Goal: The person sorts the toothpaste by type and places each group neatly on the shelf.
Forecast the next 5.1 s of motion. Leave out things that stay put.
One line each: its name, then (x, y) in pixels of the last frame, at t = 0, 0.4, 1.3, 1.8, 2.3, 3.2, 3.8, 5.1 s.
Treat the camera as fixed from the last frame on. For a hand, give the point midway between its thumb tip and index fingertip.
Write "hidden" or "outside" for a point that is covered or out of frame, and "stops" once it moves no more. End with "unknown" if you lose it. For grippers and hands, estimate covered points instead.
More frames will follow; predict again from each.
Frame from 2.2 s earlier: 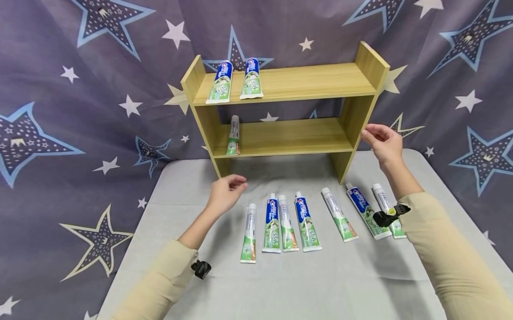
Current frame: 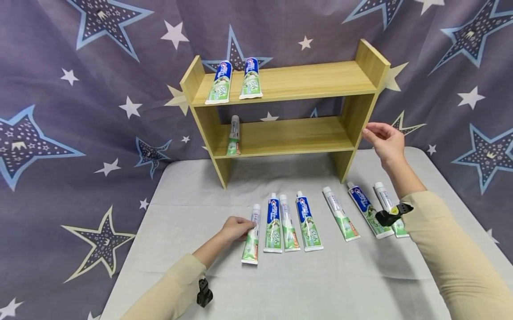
white and green toothpaste tube: (252, 236) (254, 235) (254, 225) (254, 214) (257, 204) (262, 184) (262, 160) (259, 135)
left hand: (249, 225) (250, 225) (250, 216) (250, 205) (253, 195) (258, 175) (256, 151) (253, 128)

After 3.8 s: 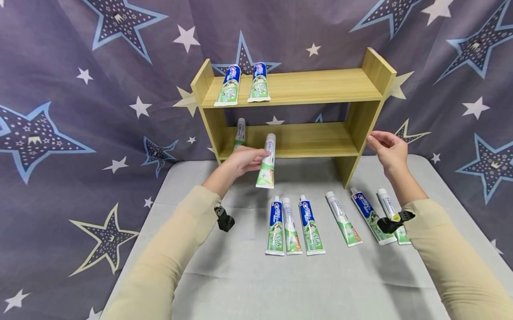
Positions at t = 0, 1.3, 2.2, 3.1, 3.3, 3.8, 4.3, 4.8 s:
white and green toothpaste tube: (268, 162) (264, 138) (261, 138) stops
left hand: (262, 153) (259, 131) (257, 134) (250, 145) (251, 153) (256, 181) (266, 208) (270, 220)

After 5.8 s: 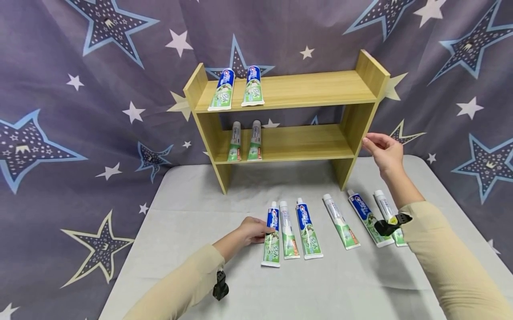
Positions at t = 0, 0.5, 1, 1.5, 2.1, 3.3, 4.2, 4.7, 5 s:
blue and green Crest toothpaste tube: (272, 235) (269, 232) (271, 228) (276, 213) (279, 198) (281, 165) (292, 115) (286, 80) (284, 82)
left hand: (267, 228) (264, 225) (268, 218) (272, 205) (273, 190) (275, 157) (281, 105) (276, 71) (269, 67)

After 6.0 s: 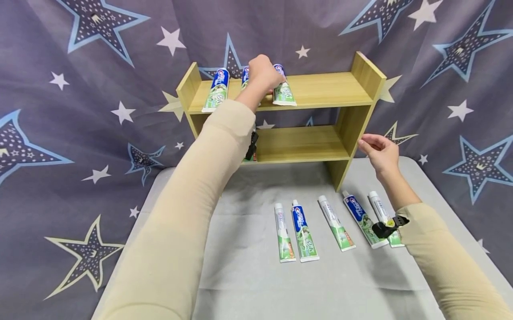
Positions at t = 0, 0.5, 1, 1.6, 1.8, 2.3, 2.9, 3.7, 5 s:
left hand: (271, 74) (271, 80) (249, 116) (206, 146) (196, 147) (189, 144) stops
right hand: (353, 140) (352, 141) (353, 144) (350, 167) (344, 180) (327, 198) (300, 206) (278, 228) (269, 234)

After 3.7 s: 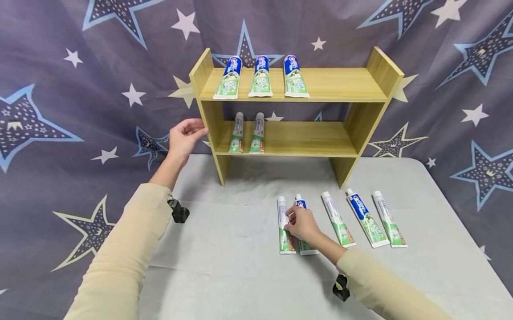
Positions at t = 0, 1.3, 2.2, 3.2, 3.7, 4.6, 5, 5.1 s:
white and green toothpaste tube: (284, 226) (277, 228) (282, 201) (285, 167) (283, 146) (278, 137) stops
right hand: (281, 221) (273, 226) (277, 199) (280, 165) (280, 146) (274, 135) stops

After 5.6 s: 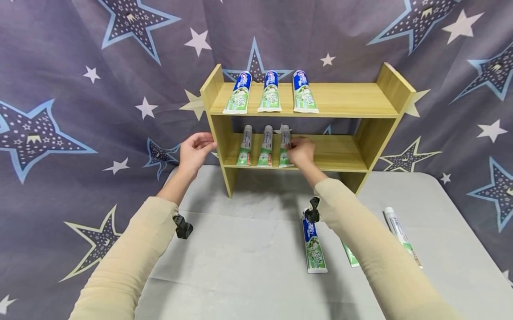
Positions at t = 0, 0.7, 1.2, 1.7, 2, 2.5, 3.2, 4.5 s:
right hand: (281, 147) (291, 155) (298, 181) (307, 213) (311, 226) (311, 229) (307, 229) (301, 238)

